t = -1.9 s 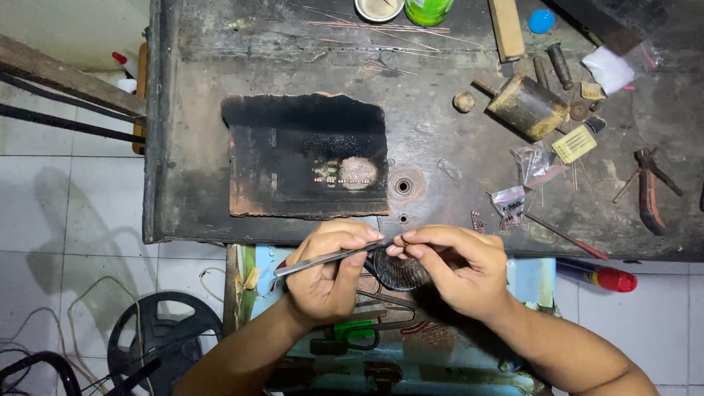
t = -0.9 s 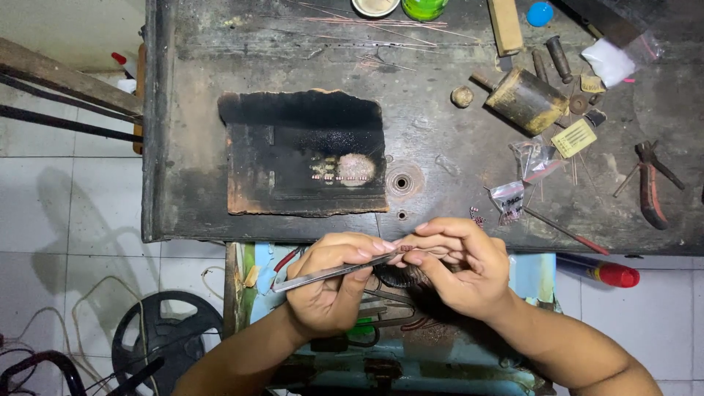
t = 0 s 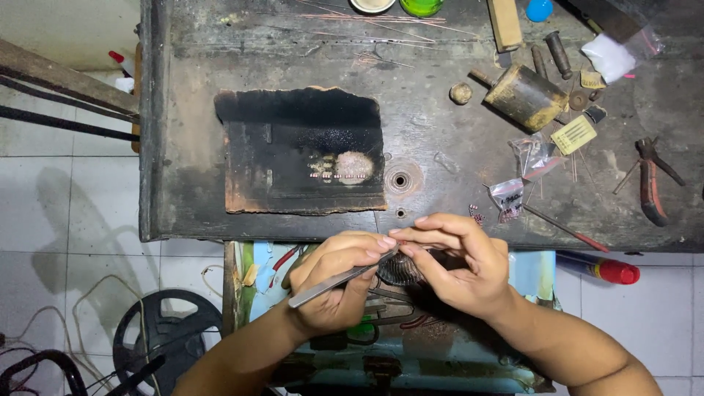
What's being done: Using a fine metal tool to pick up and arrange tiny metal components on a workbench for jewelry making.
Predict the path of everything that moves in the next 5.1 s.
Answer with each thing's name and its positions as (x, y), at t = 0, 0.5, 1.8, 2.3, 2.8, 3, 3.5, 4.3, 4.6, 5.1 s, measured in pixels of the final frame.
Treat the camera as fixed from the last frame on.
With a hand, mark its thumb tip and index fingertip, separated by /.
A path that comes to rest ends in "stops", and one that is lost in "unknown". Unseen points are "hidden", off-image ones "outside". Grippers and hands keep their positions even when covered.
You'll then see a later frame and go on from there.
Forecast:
metal tweezers: (341, 278) (318, 223) (304, 185) (326, 231) (328, 257) (331, 258) (335, 256) (313, 169) (314, 169) (310, 175)
tiny copper link piece: (397, 247) hidden (361, 166) stops
tiny copper link piece: hidden hidden hidden (399, 217) (399, 235) (400, 236) (398, 236) (350, 164) stops
left hand: (368, 265)/(374, 255) (348, 205)/(358, 211) (321, 180)/(327, 174) (356, 224)/(359, 224) (361, 248)/(366, 243) (364, 250)/(367, 243) (365, 248)/(371, 241) (326, 164)/(335, 162) stops
right hand: (407, 250)/(422, 223) (427, 222)/(433, 192) (486, 203)/(477, 207) (411, 223)/(402, 218) (406, 241)/(406, 215) (408, 242)/(408, 217) (405, 245)/(408, 217) (416, 220)/(415, 187) stops

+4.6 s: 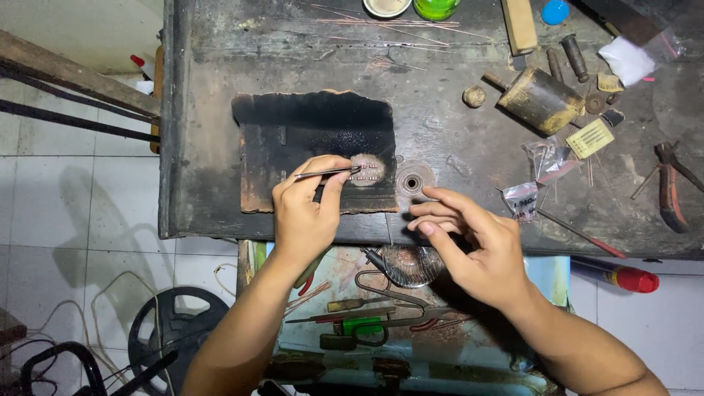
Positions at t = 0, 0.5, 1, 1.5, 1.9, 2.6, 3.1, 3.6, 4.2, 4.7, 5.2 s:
metal tweezers: (327, 172) (323, 177) (347, 215) (348, 214) (349, 214) (308, 203) (314, 222) (325, 229) (307, 220) (293, 213) (331, 254)
left hand: (341, 168)/(349, 166) (339, 172)/(346, 169) (362, 193)/(366, 199) (364, 191)/(368, 196) (363, 192)/(369, 197) (322, 183)/(317, 186) (332, 194)/(325, 197) (335, 209)/(332, 204) (311, 196)/(312, 203) (313, 182)/(309, 189) (358, 243)/(359, 241)
right hand: (427, 225)/(425, 193) (429, 221)/(427, 188) (440, 213)/(440, 182) (450, 206)/(450, 175) (453, 205)/(454, 173) (489, 216)/(484, 206) (494, 214)/(493, 201) outside (533, 289)/(528, 273) (412, 215)/(402, 208) (410, 244)/(404, 233)

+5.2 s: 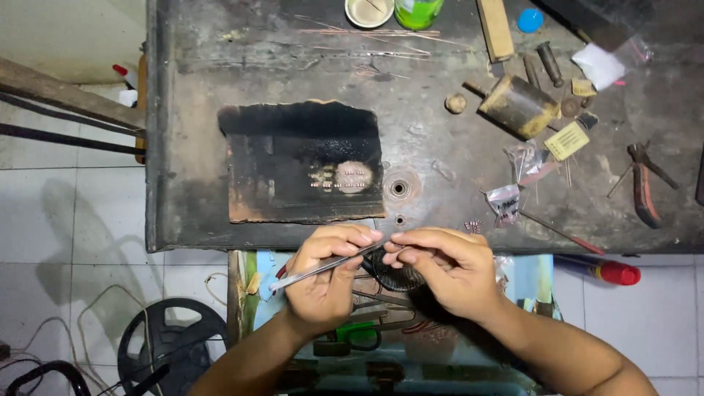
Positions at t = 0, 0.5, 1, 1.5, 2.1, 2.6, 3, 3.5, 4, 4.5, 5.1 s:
metal tweezers: (326, 266) (329, 282) (330, 286) (337, 287) (335, 289) (324, 272) (326, 276) (332, 279) (338, 276) (288, 201) (301, 180)
tiny copper link piece: (389, 240) (399, 256) (399, 255) (398, 256) (396, 256) (389, 251) (398, 244) (393, 248) (392, 249) (331, 190) (334, 174)
left hand: (352, 254)/(352, 252) (356, 274)/(355, 268) (358, 276)/(356, 272) (367, 275)/(366, 268) (365, 277)/(359, 271) (352, 266)/(348, 261) (359, 263)/(358, 257) (363, 264)/(367, 256) (364, 261)/(371, 254) (309, 194)/(318, 192) (315, 179)/(324, 178)
right hand: (401, 251)/(395, 241) (407, 259)/(410, 236) (409, 260)/(416, 238) (414, 256)/(417, 230) (411, 258)/(416, 236) (418, 250)/(423, 228) (413, 248)/(417, 219) (405, 253)/(414, 221) (405, 253)/(413, 222) (453, 213)/(466, 192) (483, 190)/(495, 177)

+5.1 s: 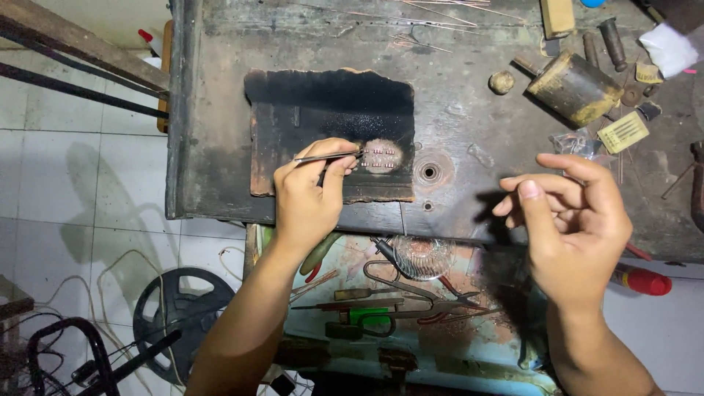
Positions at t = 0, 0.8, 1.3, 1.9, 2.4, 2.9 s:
metal tweezers: (328, 156) (321, 154) (296, 161) (354, 263) (362, 269) (362, 270)
left hand: (343, 156)/(352, 156) (340, 156)/(351, 149) (321, 158)/(329, 150) (391, 255)/(397, 248) (397, 264)/(404, 253) (399, 263)/(404, 253)
right hand: (528, 180)/(544, 167) (510, 213)/(509, 207) (490, 220)/(488, 218) (433, 249)/(438, 235) (434, 256)/(440, 235) (432, 257)/(438, 236)

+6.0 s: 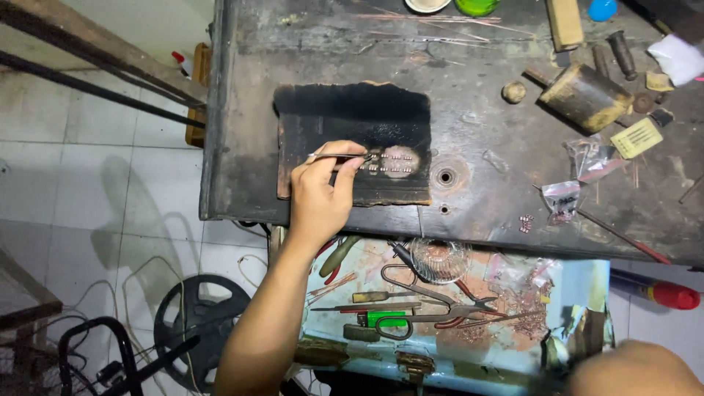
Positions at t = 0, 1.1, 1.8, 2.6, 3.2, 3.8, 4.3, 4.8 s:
metal tweezers: (339, 156) (315, 167) (367, 237) (377, 257) (379, 258) stops
tiny copper link piece: hidden hidden (434, 232) (444, 242) stops
left hand: (357, 158)/(363, 153) (337, 164)/(340, 156) (396, 230)/(400, 223) (408, 251)/(415, 243) (412, 251)/(418, 245) stops

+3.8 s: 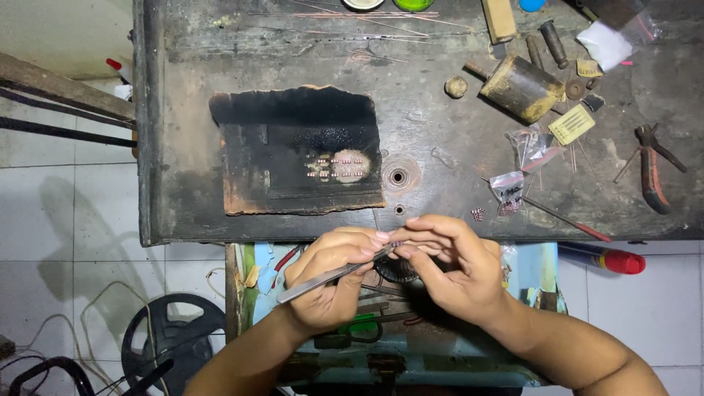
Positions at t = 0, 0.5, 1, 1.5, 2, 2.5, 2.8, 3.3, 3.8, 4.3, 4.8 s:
metal tweezers: (333, 274) (330, 274) (333, 274) (321, 259) (331, 265) (322, 258) (328, 265) (334, 267) (334, 265) (334, 264) (299, 243)
left hand: (367, 259)/(369, 255) (362, 263)/(366, 255) (365, 258)/(368, 255) (352, 252)/(357, 243) (362, 254)/(368, 245) (352, 251)/(358, 242) (358, 256)/(365, 244) (363, 256)/(370, 245) (364, 255)/(370, 244) (364, 255)/(370, 243) (334, 224)/(340, 218)
right hand: (404, 251)/(413, 222) (401, 250)/(413, 224) (400, 252)/(409, 222) (405, 245)/(410, 215) (408, 239)/(407, 210) stops

